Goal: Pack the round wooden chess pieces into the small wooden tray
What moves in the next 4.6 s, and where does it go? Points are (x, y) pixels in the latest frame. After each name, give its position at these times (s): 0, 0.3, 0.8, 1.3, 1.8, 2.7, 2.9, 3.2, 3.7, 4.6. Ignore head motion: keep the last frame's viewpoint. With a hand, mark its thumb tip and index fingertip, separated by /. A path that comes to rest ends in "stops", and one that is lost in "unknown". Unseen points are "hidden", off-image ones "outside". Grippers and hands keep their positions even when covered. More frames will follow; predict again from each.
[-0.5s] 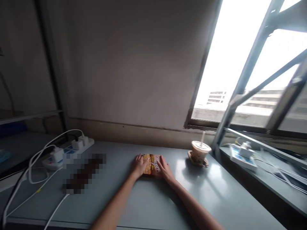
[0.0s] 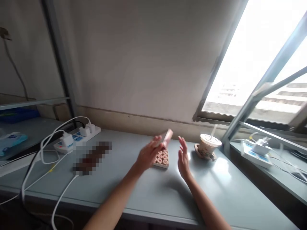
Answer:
printed chess box lid: (164, 140) (133, 143) stops
round wooden chess piece: hidden (166, 151) (167, 150) (173, 147) hidden hidden hidden (175, 152) hidden hidden
round wooden chess piece: hidden hidden hidden hidden hidden (167, 159) (168, 159) (175, 160) hidden hidden
left hand: (155, 151)/(161, 140) (140, 147)/(147, 140) (149, 146)/(151, 144) (149, 149)/(151, 145) stops
right hand: (180, 150)/(183, 139) (170, 148)/(167, 144) (167, 151)/(165, 149) (173, 148)/(173, 147) (166, 154)/(165, 154) (166, 159)/(166, 156) (167, 159)/(167, 157) (174, 159)/(177, 158) (168, 168)/(167, 163) (172, 153)/(168, 147)

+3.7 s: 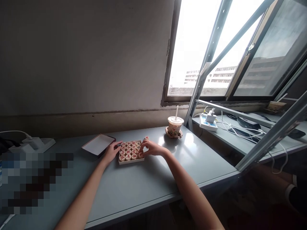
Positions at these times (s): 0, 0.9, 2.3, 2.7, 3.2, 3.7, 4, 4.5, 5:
small square wooden tray: (131, 153) (131, 154) (130, 159) (129, 159) (130, 159) (131, 158) (131, 158) (130, 159) (129, 159)
round wooden chess piece: hidden hidden hidden hidden (136, 148) (149, 145) hidden hidden hidden
round wooden chess piece: hidden hidden hidden hidden hidden (135, 161) (135, 161) (136, 161) (144, 148)
right hand: (140, 158)/(140, 153) (145, 142)/(142, 137) (136, 153)/(131, 152) (137, 151)/(135, 150) (141, 153)/(136, 150) (149, 147)/(148, 144) (148, 144)/(144, 140) (137, 162)/(133, 159) (142, 153)/(142, 152)

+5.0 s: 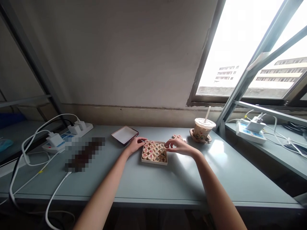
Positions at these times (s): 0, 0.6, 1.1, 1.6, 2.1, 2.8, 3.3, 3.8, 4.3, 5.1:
round wooden chess piece: hidden hidden hidden (153, 148) (169, 140) hidden hidden hidden hidden hidden
round wooden chess piece: hidden hidden hidden hidden hidden hidden (157, 151) (155, 149) (172, 143) hidden
round wooden chess piece: hidden hidden hidden hidden (152, 159) (152, 159) (152, 159) (152, 159) (152, 159) (173, 148)
right hand: (166, 151)/(165, 150) (156, 147)/(151, 141) (170, 137)/(168, 136) (154, 150)/(151, 147) (170, 142)/(167, 141) (171, 140)/(171, 139) (159, 153)/(156, 150) (156, 153)/(156, 150) (170, 146)/(168, 143) (172, 149)/(170, 147)

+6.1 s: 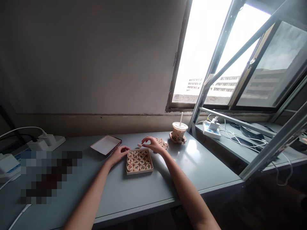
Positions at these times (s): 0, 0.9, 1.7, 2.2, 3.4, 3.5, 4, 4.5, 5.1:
round wooden chess piece: hidden hidden (128, 162) (129, 162) (153, 146) (154, 146) hidden hidden hidden
round wooden chess piece: (130, 168) (130, 168) (130, 168) (130, 168) (130, 168) (130, 168) (128, 168) (156, 150) hidden
right hand: (142, 145)/(142, 145) (147, 143)/(144, 141) (146, 146)/(144, 142) (132, 166)/(128, 160) (153, 149)/(153, 147) (155, 148)/(154, 146) (132, 171)/(127, 166) (156, 154)/(154, 147) (143, 152)/(141, 151)

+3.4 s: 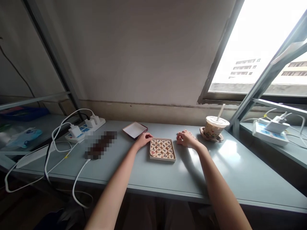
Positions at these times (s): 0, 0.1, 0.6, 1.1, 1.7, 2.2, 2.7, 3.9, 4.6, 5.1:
small square wooden tray: (162, 150) (163, 150) (161, 152) (161, 148) (160, 148) (158, 150) (159, 148) (157, 149) stops
round wooden chess piece: (153, 153) (153, 153) (154, 153) (183, 142) hidden hidden hidden hidden hidden hidden
round wooden chess piece: hidden hidden hidden hidden hidden hidden hidden hidden (166, 146) (171, 135)
right hand: (179, 142)/(179, 140) (181, 141)/(180, 139) (157, 157)/(153, 151) (182, 146)/(180, 140) (168, 142)/(166, 141) (168, 143)/(168, 140) (169, 135)/(169, 135) (177, 136)/(174, 133) (165, 147)/(164, 144) (171, 135)/(171, 134)

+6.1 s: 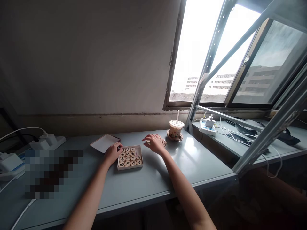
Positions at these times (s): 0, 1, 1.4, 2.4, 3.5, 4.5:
round wooden chess piece: hidden (138, 162) (137, 160) (147, 151) hidden hidden
right hand: (144, 145)/(142, 144) (144, 149)/(143, 145) (137, 158)/(136, 156) (146, 151)/(146, 150) (134, 166)/(136, 161) (133, 164)/(129, 161)

